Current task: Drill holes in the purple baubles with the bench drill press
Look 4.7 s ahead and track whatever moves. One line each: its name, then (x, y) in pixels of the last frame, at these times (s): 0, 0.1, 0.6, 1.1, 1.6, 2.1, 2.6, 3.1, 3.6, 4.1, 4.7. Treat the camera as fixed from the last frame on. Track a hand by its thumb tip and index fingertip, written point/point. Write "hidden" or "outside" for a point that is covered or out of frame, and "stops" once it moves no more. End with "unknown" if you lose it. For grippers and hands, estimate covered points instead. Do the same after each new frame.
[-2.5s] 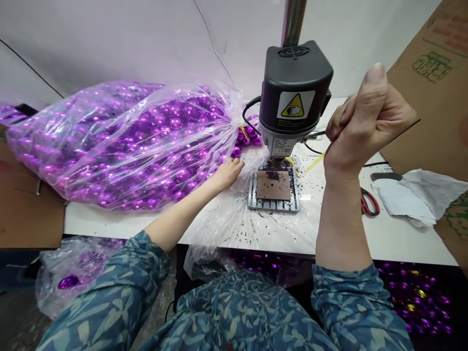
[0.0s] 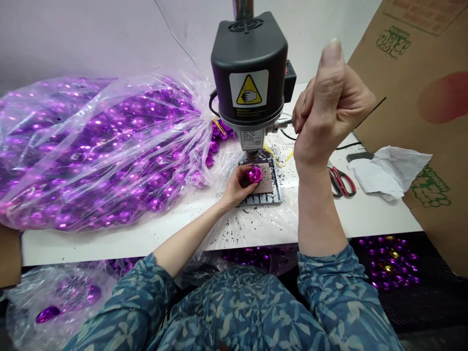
shiny purple bauble: (255, 175) (256, 175) (255, 173) (255, 173) (256, 174) (254, 175) (256, 262) hidden hidden hidden hidden
shiny purple bauble: (210, 161) (210, 161) (210, 161) (210, 161) (210, 161) (210, 161) hidden hidden hidden (232, 167) (245, 169)
drill press feed lever: (288, 123) (288, 123) (284, 127) (283, 130) (286, 134) (286, 122) (283, 120) (285, 119) (287, 121) stops
left hand: (260, 184)/(251, 169) (260, 184)/(251, 170) (259, 182)/(250, 169) (260, 182)/(250, 169) (260, 181)/(251, 169) (258, 180)/(248, 170) (242, 212)/(248, 199) (211, 156)/(213, 155) (215, 156)/(213, 150) (229, 160)/(229, 156) (244, 166)/(241, 162)
right hand: (338, 42)/(305, 118) (336, 44)/(304, 119) (333, 78)/(304, 139) (326, 116)/(304, 159) (313, 142)/(298, 167) (329, 38)/(302, 114) (333, 35)/(300, 110) (336, 39)/(300, 112) (339, 40)/(304, 116) (345, 41)/(303, 118) (367, 53)/(305, 119)

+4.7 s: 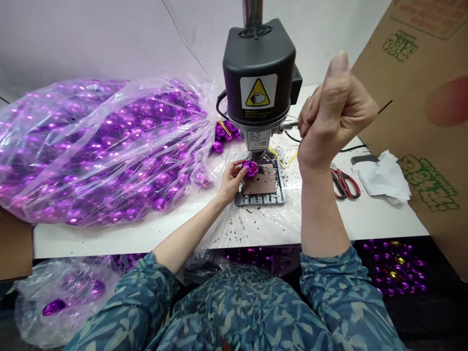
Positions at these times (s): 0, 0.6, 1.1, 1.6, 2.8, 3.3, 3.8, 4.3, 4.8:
shiny purple bauble: (251, 169) (258, 171) (259, 174) (259, 175) (258, 173) (253, 257) hidden hidden hidden
shiny purple bauble: (218, 147) (218, 147) (218, 147) (218, 147) (218, 147) (218, 147) (217, 139) (237, 160) (249, 171)
left hand: (249, 167)/(245, 163) (256, 172)/(251, 163) (260, 180)/(255, 170) (260, 180)/(256, 169) (261, 180)/(255, 169) (261, 280)/(271, 270) (226, 151)/(230, 145) (237, 153)/(240, 149) (252, 178)/(250, 164)
right hand: (372, 60)/(311, 121) (350, 57)/(312, 123) (366, 67)/(314, 125) (344, 90)/(312, 147) (342, 69)/(308, 135) (334, 20)/(314, 95) (339, 7)/(313, 99) (345, 30)/(316, 103) (339, 42)/(314, 109)

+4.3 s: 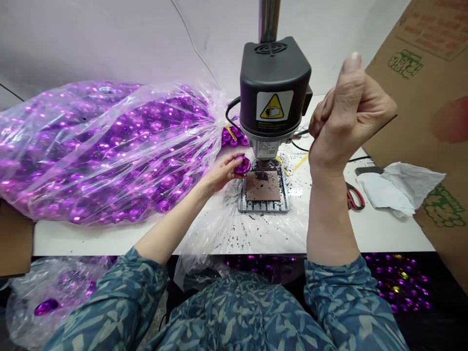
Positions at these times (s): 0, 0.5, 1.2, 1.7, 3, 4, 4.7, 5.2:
shiny purple bauble: (242, 166) (254, 178) (264, 181) (264, 181) (263, 267) hidden hidden hidden
shiny purple bauble: hidden hidden hidden hidden hidden hidden (237, 142) (239, 170)
drill press feed lever: (305, 133) (306, 135) (307, 135) (301, 141) (301, 134) stops
left hand: (242, 159)/(245, 155) (256, 184)/(254, 170) (268, 189)/(260, 175) (268, 189)/(262, 175) (258, 293)/(275, 282) (207, 178)/(213, 161) (241, 156)/(243, 150) (236, 159)/(243, 163)
right hand: (364, 58)/(327, 119) (358, 68)/(325, 124) (360, 71)/(325, 128) (348, 120)/(317, 163) (346, 69)/(320, 126) (372, 66)/(325, 133) (357, 79)/(317, 134) (359, 80)/(316, 136)

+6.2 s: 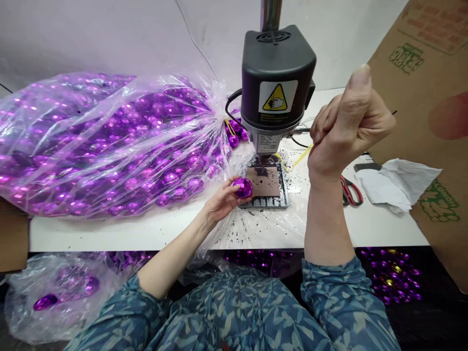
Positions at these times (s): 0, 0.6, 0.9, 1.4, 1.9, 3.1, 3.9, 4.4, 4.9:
shiny purple bauble: (243, 188) (246, 180) (251, 173) (255, 172) (261, 176) (263, 178) (259, 189) (264, 265) hidden
drill press feed lever: (305, 130) (306, 130) (306, 132) (310, 132) (310, 132) (304, 142) (308, 126) stops
left hand: (242, 185)/(242, 177) (246, 176)/(242, 170) (252, 171)/(246, 166) (259, 177)/(250, 166) (265, 185)/(256, 170) (268, 186)/(259, 172) (264, 201)/(258, 184) (262, 285)/(280, 292) (231, 154)/(237, 147)
right hand: (370, 74)/(322, 133) (367, 76)/(321, 134) (371, 78)/(322, 135) (379, 81)/(323, 136) (367, 82)/(326, 136) (334, 150)/(314, 176) (357, 29)/(337, 103) (370, 18)/(332, 104) (377, 32)/(333, 105)

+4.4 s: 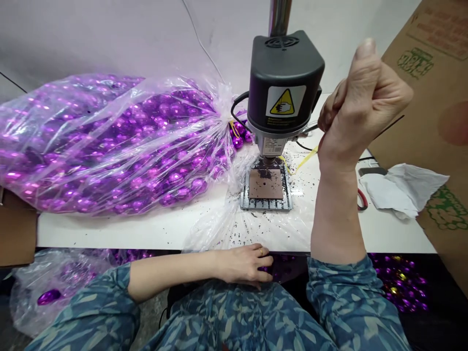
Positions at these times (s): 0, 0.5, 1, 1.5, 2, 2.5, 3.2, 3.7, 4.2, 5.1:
shiny purple bauble: (238, 142) (236, 144) (247, 163) (252, 175) (261, 174) (267, 179) (268, 180) (268, 179) (268, 179) hidden
drill press feed lever: (313, 129) (313, 128) (316, 129) (316, 131) (317, 133) (317, 134) (312, 138) (309, 141) (307, 146) (312, 134)
left hand: (262, 288)/(281, 295) (234, 156)/(239, 149) (247, 161)/(245, 158) (251, 174)/(247, 166) (261, 178)/(252, 169) (267, 188)/(259, 176) (269, 189)/(260, 177) (269, 189)/(261, 177) (269, 189)/(261, 177) (267, 236)/(273, 230)
right hand: (377, 28)/(338, 109) (385, 41)/(338, 110) (412, 44)/(339, 113) (420, 50)/(337, 116) (376, 55)/(334, 119) (383, 57)/(336, 120) (377, 98)/(328, 148) (357, 133)/(325, 169) (333, 159)/(315, 180) (389, 66)/(335, 130)

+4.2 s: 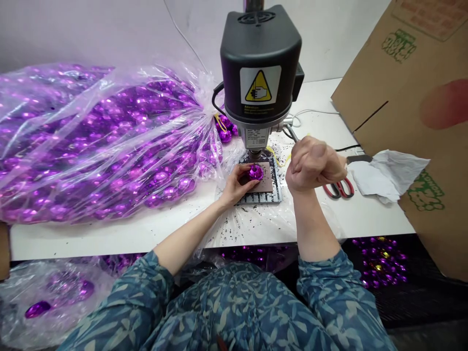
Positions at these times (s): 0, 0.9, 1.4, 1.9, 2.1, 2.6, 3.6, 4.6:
shiny purple bauble: (225, 136) (225, 136) (229, 136) (231, 136) (228, 144) (241, 166) (257, 172) (256, 173)
drill press feed lever: (291, 135) (293, 121) (295, 119) (295, 119) (294, 120) (293, 124) (294, 126) (293, 135)
left hand: (259, 182)/(250, 170) (259, 229)/(264, 223) unknown
right hand: (316, 147)/(301, 171) (369, 32)/(317, 115) (352, 40)/(315, 121) (352, 53)/(310, 122) (351, 55)/(310, 120) (367, 56)/(315, 122) (357, 79)/(313, 137) (319, 144)/(302, 169)

